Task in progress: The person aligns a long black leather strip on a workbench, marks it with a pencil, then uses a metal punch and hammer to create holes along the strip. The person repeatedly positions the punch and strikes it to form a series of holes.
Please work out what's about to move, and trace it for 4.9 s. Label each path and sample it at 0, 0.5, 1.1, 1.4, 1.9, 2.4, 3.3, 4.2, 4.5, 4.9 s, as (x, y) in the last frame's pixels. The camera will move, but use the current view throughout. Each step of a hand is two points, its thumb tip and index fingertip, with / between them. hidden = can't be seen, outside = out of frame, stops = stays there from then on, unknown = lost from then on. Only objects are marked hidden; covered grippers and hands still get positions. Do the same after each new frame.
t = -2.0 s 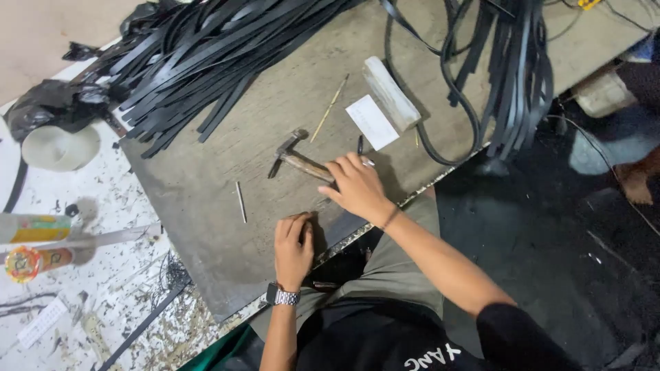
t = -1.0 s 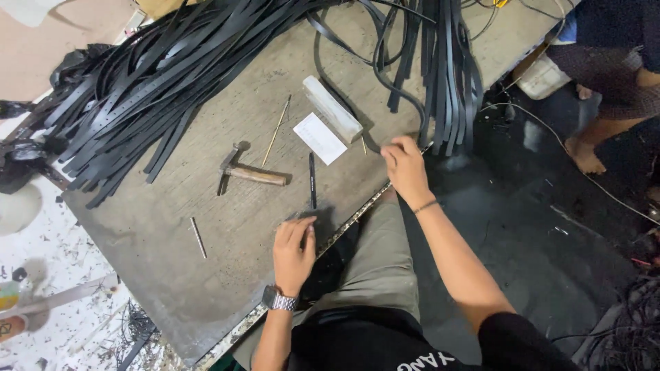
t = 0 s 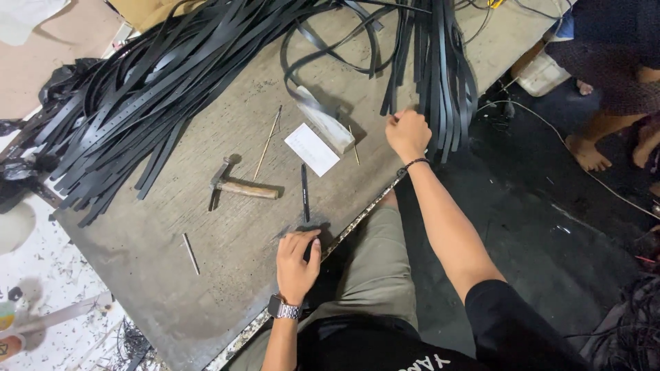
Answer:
long black leather strip: (292, 70) (292, 70) (292, 70) (292, 70) (292, 70) (292, 70) (292, 70) (270, 270) (251, 311) (247, 315)
long black leather strip: (400, 62) (380, 127) (354, 179) (338, 188) (341, 207) (362, 182) (333, 203) (321, 214) (314, 227) (300, 243)
left hand: (316, 239)/(320, 234) (337, 231)/(343, 223) (303, 307)/(312, 314) (246, 323)/(257, 333) (206, 337)/(218, 351) (209, 331)/(219, 337) (216, 325)/(210, 320) (213, 313)/(211, 311) (229, 315)/(209, 303) (240, 313)/(230, 301)
right hand: (391, 119)/(396, 122) (361, 220)/(364, 227) (357, 213)/(349, 215) (353, 201)/(356, 210) (371, 183)/(380, 194) (395, 156)/(402, 164) (354, 167)/(362, 158) (279, 259)/(280, 260) (254, 300)/(251, 298) (262, 307)/(255, 304)

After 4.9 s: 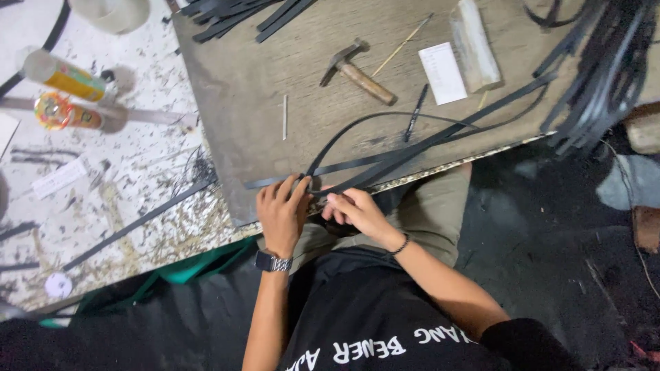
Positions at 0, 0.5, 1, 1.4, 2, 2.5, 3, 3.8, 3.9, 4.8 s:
long black leather strip: (330, 193) (360, 179) (429, 150) (426, 145) (426, 139) (451, 130) (433, 134) (386, 151) (387, 151) (397, 147)
long black leather strip: (433, 144) (426, 143) (422, 161) (414, 153) (423, 144) (448, 138) (430, 142) (396, 154) (397, 154) (404, 152)
left hand: (310, 193)/(308, 177) (317, 183)/(320, 175) (277, 187)/(262, 183) (292, 188)/(289, 184) (309, 171)/(308, 163) (308, 179)/(311, 164) (307, 174)/(310, 164) (301, 175)/(305, 162) (303, 175)/(306, 165) (279, 186)/(282, 176)
right hand: (334, 196)/(324, 192) (352, 186)/(350, 178) (429, 156)/(429, 155) (417, 150)/(421, 146) (439, 137)/(439, 140) (477, 128)/(469, 129) (451, 131)/(444, 137) (377, 155)/(368, 159) stops

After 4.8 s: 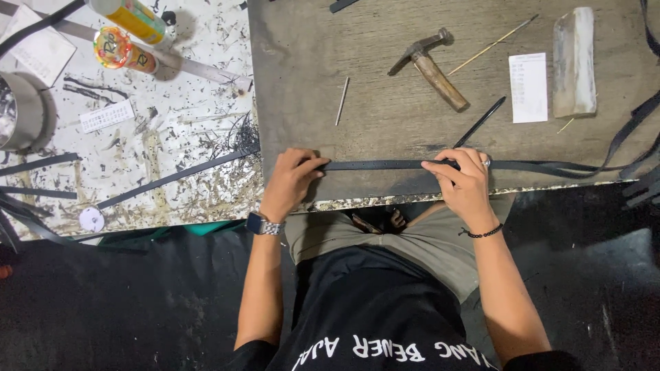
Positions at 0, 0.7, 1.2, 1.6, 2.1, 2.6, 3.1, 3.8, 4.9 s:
left hand: (320, 171)/(326, 162) (304, 169)/(302, 161) (327, 187)/(328, 163) (362, 189)/(352, 160) (363, 191)/(358, 163) (363, 191)/(358, 163) (341, 169)/(342, 157) (384, 167)/(383, 159) (382, 169)/(382, 162)

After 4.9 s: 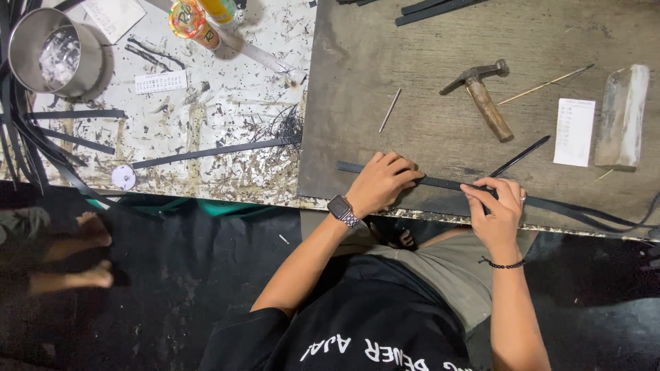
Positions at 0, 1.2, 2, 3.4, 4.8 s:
long black leather strip: (500, 194) (512, 196) (509, 194) (499, 195) (530, 202)
long black leather strip: (500, 196) (511, 198) (508, 196) (499, 197) (528, 204)
short thin yellow marking stick: (604, 174) (604, 174) (604, 174) (604, 174) (624, 166)
left hand: (417, 182)/(418, 175) (412, 183)/(416, 176) (399, 179)/(400, 172) (399, 177)/(397, 175) (406, 181)/(405, 178)
right hand: (467, 188)/(462, 189) (473, 188)/(464, 188) (444, 185)/(441, 185) (444, 185)/(440, 183) (605, 181)/(604, 187)

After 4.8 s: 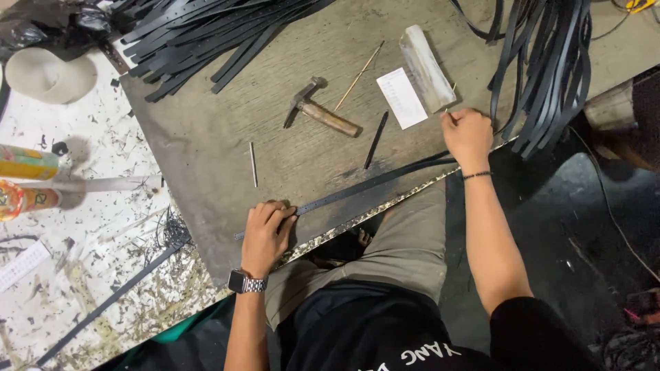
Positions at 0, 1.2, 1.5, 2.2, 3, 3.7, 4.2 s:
long black leather strip: (397, 173) (381, 177) (371, 181) stops
long black leather strip: (397, 175) (382, 179) (372, 183) stops
short thin yellow marking stick: (450, 101) (362, 179) (303, 203) (290, 211) (302, 206) (312, 204) (323, 197)
right hand: (448, 118)/(451, 122) (340, 192)/(342, 196) (296, 209)/(297, 211) (284, 212)/(284, 216) (298, 207)/(295, 209) (307, 205)/(303, 206) (315, 199)/(313, 198)

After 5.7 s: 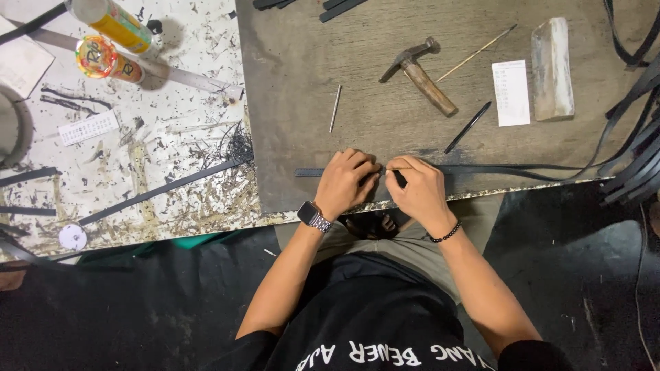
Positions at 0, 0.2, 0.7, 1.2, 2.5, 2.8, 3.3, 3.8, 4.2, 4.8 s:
long black leather strip: (462, 169) (463, 169) (464, 167) (467, 168) (473, 166) stops
long black leather strip: (462, 171) (463, 171) (464, 169) (467, 170) (473, 168) stops
short thin yellow marking stick: (398, 169) (418, 167) (411, 171) (426, 171) (444, 179) (442, 182) (441, 179) (441, 178) (438, 171) (464, 172)
left hand: (375, 177)/(376, 172) (376, 175)/(375, 172) (376, 177)/(375, 172) (377, 177)/(376, 172) (379, 176)/(375, 172) (379, 175)/(378, 168) (409, 174)/(410, 164) stops
right hand: (388, 169)/(388, 171) (407, 166)/(406, 167) (401, 169)/(400, 171) (415, 170)/(413, 171) (428, 173)/(426, 174) (426, 177)/(426, 178) (428, 176)/(429, 177) (429, 175)/(429, 175) (427, 167)/(425, 168) (449, 168)/(447, 169)

